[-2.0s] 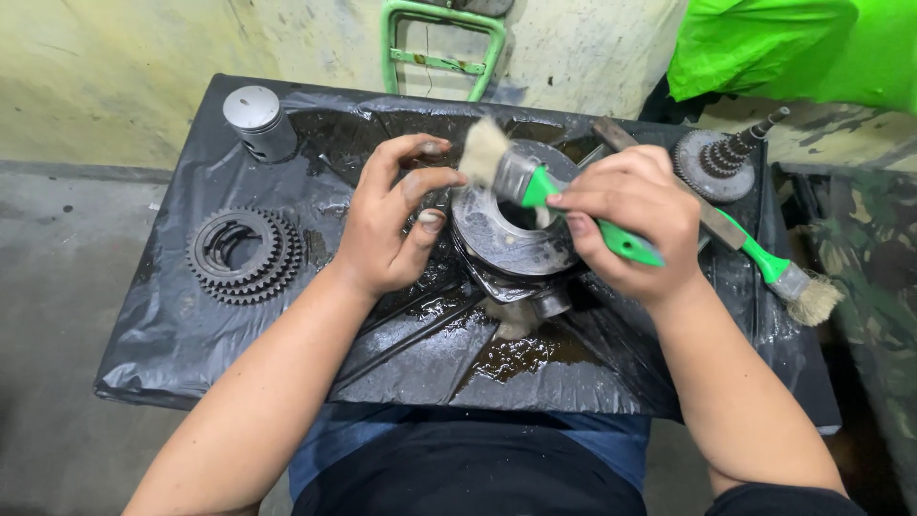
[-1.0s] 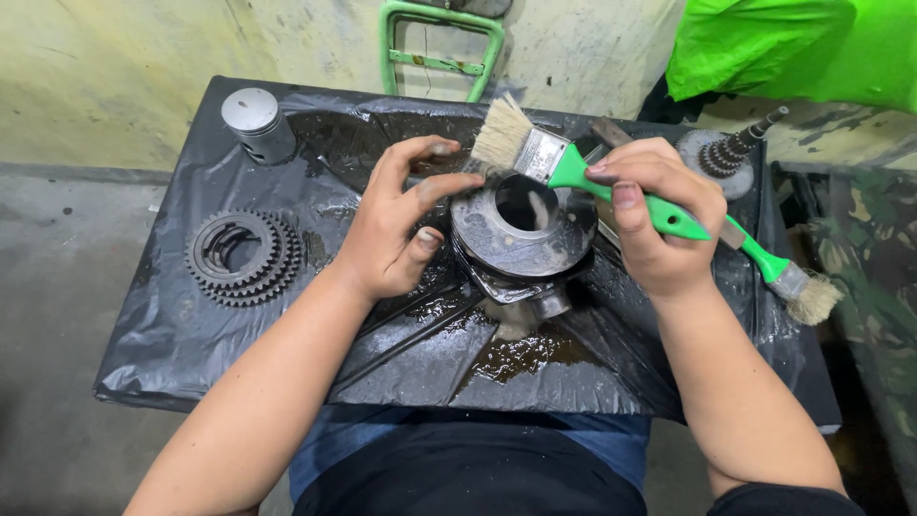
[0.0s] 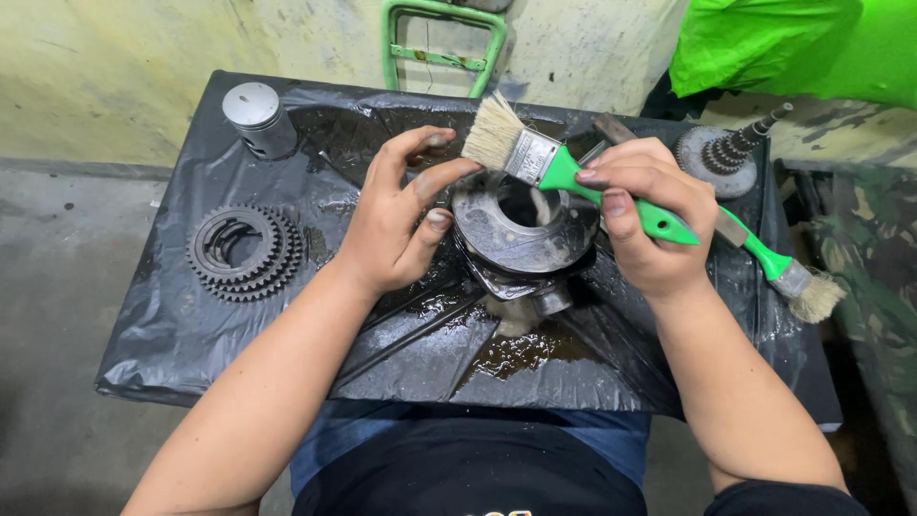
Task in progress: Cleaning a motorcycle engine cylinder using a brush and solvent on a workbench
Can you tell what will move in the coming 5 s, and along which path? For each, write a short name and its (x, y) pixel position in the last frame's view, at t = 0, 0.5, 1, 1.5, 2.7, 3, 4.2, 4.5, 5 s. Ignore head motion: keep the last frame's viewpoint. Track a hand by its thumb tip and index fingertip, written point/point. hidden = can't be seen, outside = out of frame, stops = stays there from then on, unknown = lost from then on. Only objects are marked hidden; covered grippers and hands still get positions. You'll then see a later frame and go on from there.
green-handled paintbrush: (572, 175) (567, 178) (571, 179) (572, 180) (593, 203) (598, 212) (606, 220) (606, 223) (602, 228)
left hand: (441, 214)/(475, 162) (460, 244)/(479, 171) (464, 222)/(478, 180) (474, 185)/(477, 183) (503, 218)/(498, 219) (504, 231)/(499, 230) (476, 236)/(509, 226) (469, 242)/(503, 231) (462, 240)/(502, 232)
right hand: (609, 193)/(585, 183) (602, 197)/(576, 186) (609, 199)/(583, 187) (615, 198)/(585, 189) (639, 215)/(609, 207) (643, 230)/(609, 218) (653, 235)/(615, 228) (651, 240)/(611, 232) (643, 244)/(610, 236)

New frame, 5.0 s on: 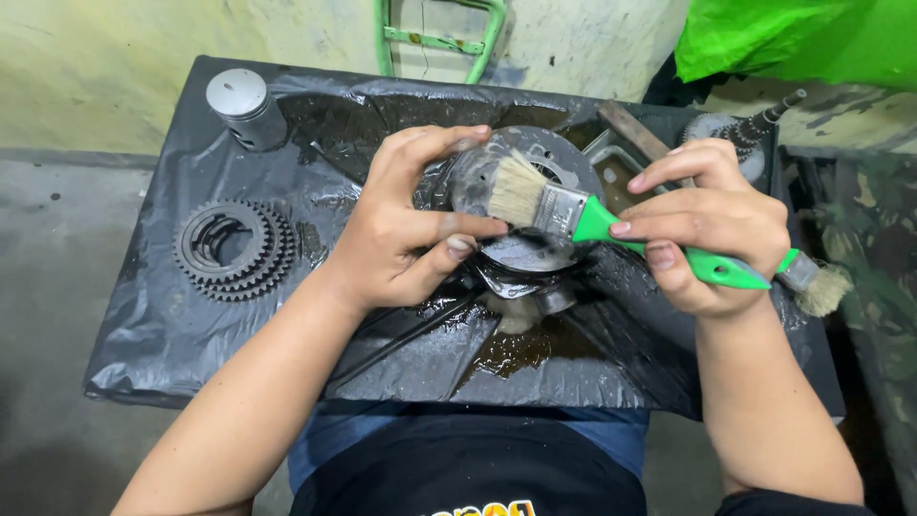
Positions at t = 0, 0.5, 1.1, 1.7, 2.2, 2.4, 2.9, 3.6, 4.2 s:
green-handled paintbrush: (610, 226) (607, 229) (603, 230) (596, 227) (596, 239) (581, 241) (616, 242) (667, 171) (674, 182)
left hand: (463, 242)/(505, 231) (464, 253)/(505, 233) (467, 261)/(498, 228) (467, 276)/(502, 235) (423, 238)/(467, 196) (429, 236)/(467, 188) (443, 248)/(479, 189) (448, 247)/(490, 190) (502, 258)/(524, 199)
right hand: (655, 245)/(619, 235) (650, 248)/(616, 236) (639, 251)/(614, 238) (631, 256)/(602, 239) (626, 263)/(602, 250) (606, 267)/(587, 251) (641, 264)/(625, 247) (702, 205)/(691, 177) (730, 199)/(700, 176)

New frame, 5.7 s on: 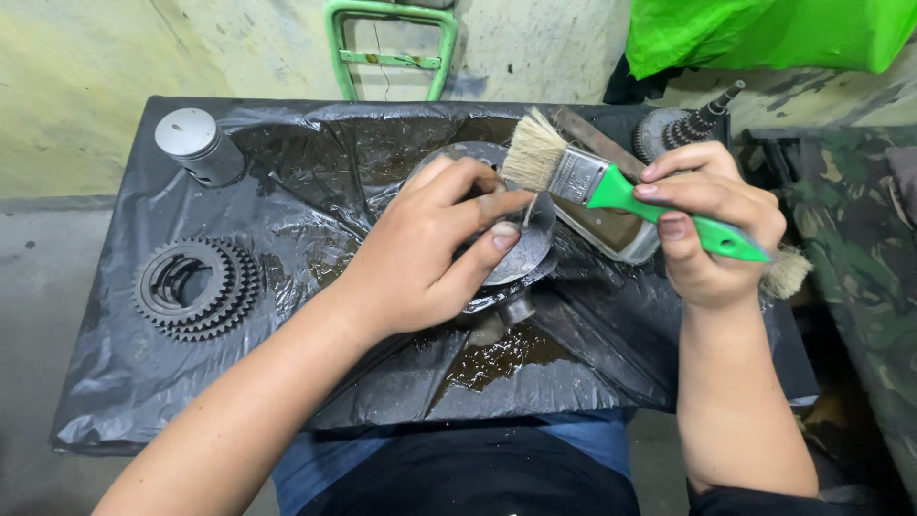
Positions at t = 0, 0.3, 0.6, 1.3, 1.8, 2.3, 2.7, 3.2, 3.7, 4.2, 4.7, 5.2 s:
green-handled paintbrush: (626, 195) (629, 192) (633, 195) (625, 201) (614, 209) (613, 219) (608, 228) (608, 219) (601, 213) (567, 222) (564, 237) (545, 252)
left hand: (509, 232)/(532, 196) (504, 235)/(533, 200) (496, 232)/(524, 192) (527, 245)/(533, 202) (512, 242)/(530, 212) (503, 253)/(512, 226) (457, 246)/(452, 175) (440, 242)/(446, 192) (478, 235)/(477, 216) (462, 239)/(459, 230) (467, 243)/(465, 238) (449, 276)/(452, 248)
right hand: (666, 219)/(644, 195) (671, 218)/(645, 196) (675, 222)/(651, 199) (671, 226)/(640, 204) (663, 226)/(631, 211) (654, 228)/(630, 216) (639, 248)/(630, 232) (646, 242)/(626, 223) (648, 236)/(627, 213) (610, 248)/(592, 224) (601, 260)/(585, 240) (581, 279)/(563, 254)

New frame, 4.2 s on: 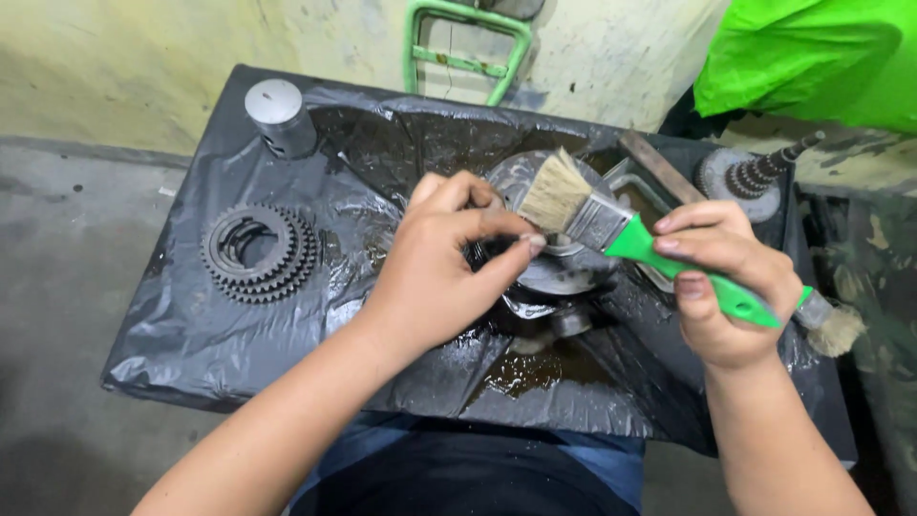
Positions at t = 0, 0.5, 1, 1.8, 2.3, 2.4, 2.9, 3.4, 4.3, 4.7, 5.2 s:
green-handled paintbrush: (640, 245) (634, 259) (612, 272) (612, 283) (598, 275) (611, 263) (639, 248) (603, 190) (590, 204) (589, 204) (598, 198)
left hand: (538, 245)/(535, 237) (536, 251)/(533, 246) (521, 280)/(526, 252) (488, 265)/(493, 233) (485, 263)/(496, 252) (487, 264)/(499, 248) (534, 255)/(539, 240) (518, 187)/(513, 182) (507, 203)/(504, 197) (500, 207)/(499, 200) (504, 197)/(507, 189)
right hand: (685, 277)/(664, 251) (671, 288)/(654, 266) (647, 304)/(629, 276) (647, 311)/(622, 295) (624, 304)/(608, 286) (644, 297)/(627, 272) (688, 285)/(666, 257) (643, 223)/(626, 198) (618, 231)/(604, 208) (615, 234)/(602, 212) (622, 226)/(615, 202)

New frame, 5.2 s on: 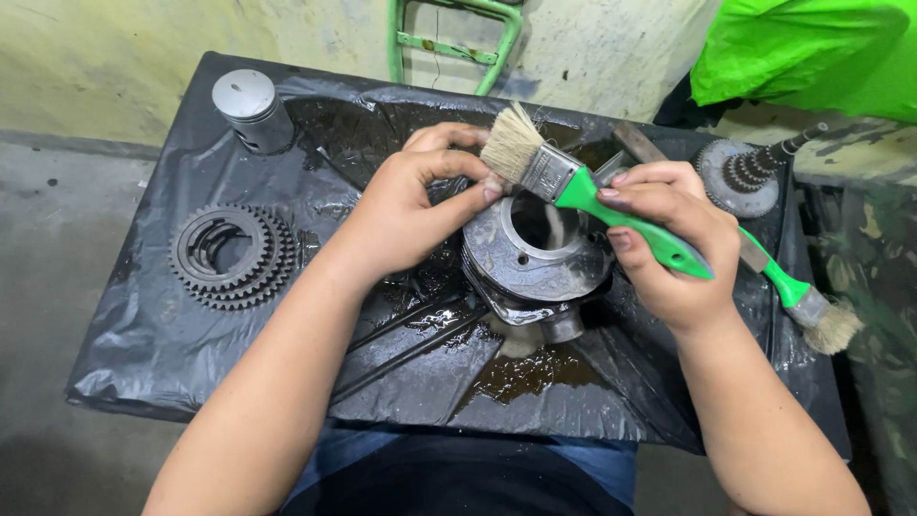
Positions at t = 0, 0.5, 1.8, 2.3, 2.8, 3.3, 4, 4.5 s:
left hand: (492, 195)/(494, 187) (489, 195)/(493, 192) (493, 191)/(491, 184) (488, 185)/(484, 179) (492, 192)/(488, 186) (393, 132)/(446, 151) (474, 187)/(495, 189) (467, 181)/(495, 185)
right hand: (616, 227)/(609, 201) (619, 227)/(608, 203) (618, 236)/(603, 211) (612, 233)/(597, 208) (611, 236)/(595, 212) (606, 240)/(590, 218) (614, 238)/(598, 215) (616, 241)/(600, 214)

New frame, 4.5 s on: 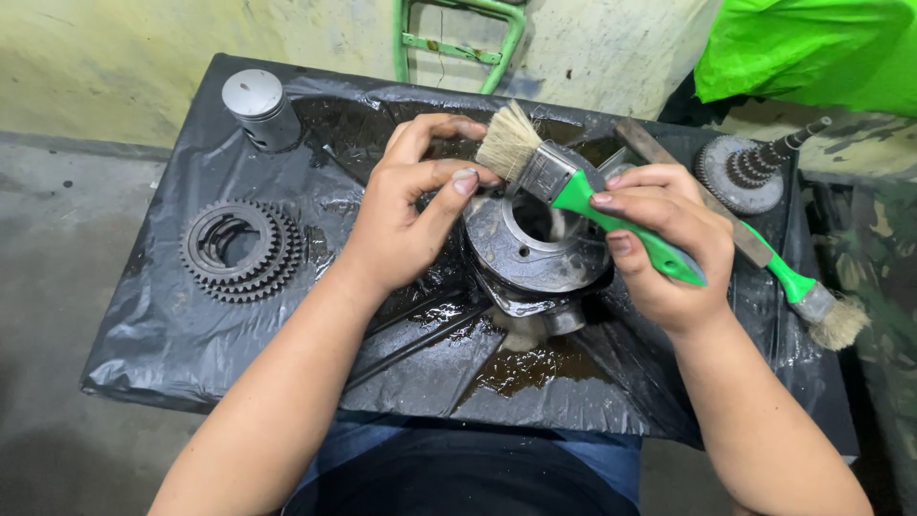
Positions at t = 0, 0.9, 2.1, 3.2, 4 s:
green-handled paintbrush: (586, 198) (585, 201) (570, 214) (575, 201) (589, 193)
left hand: (469, 175)/(497, 180) (474, 180)/(498, 185) (441, 142)/(460, 148) (446, 145)/(465, 150) (491, 183)/(488, 175)
right hand: (616, 233)/(601, 208) (616, 236)/(601, 208) (591, 238)/(579, 221) (594, 229)/(582, 210) (621, 232)/(608, 195)

